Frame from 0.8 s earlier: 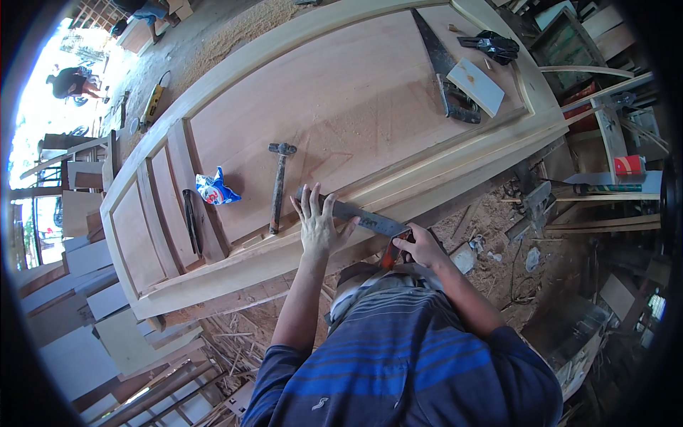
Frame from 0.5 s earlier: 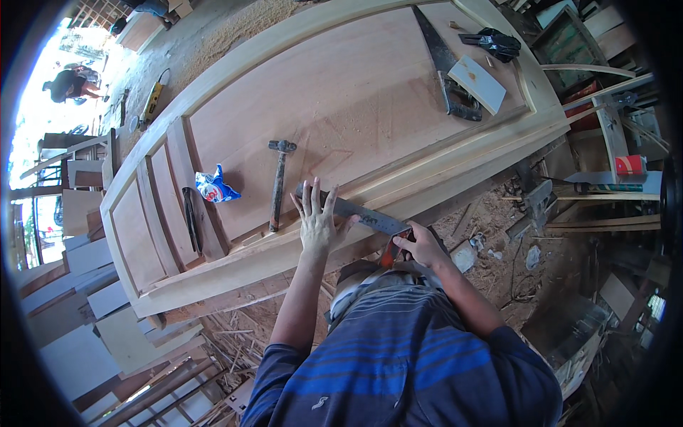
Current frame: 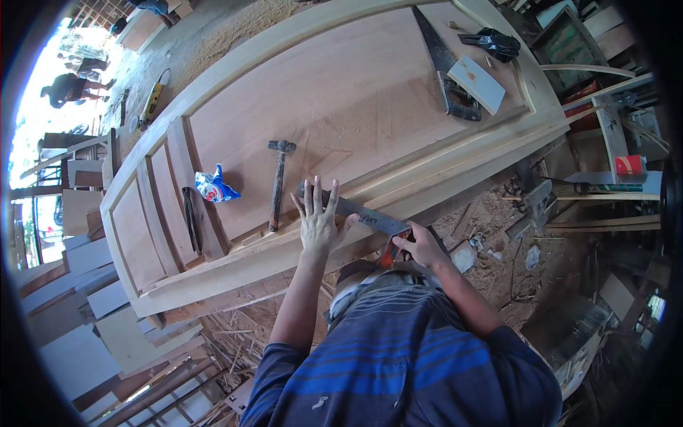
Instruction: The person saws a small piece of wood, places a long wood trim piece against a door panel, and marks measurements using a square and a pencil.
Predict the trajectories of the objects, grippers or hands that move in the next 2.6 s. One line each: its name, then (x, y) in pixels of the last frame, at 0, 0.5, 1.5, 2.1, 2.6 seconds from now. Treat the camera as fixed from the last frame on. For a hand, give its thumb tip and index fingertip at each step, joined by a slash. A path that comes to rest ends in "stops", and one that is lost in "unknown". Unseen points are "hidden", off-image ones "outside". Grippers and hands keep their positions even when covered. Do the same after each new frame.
green pencil: hidden hidden (389, 212) (393, 211) (409, 211)
right hand: (395, 239)/(398, 236) (397, 238)/(400, 234) (382, 214)/(378, 207) (387, 212)/(383, 209) (398, 221)/(397, 216)

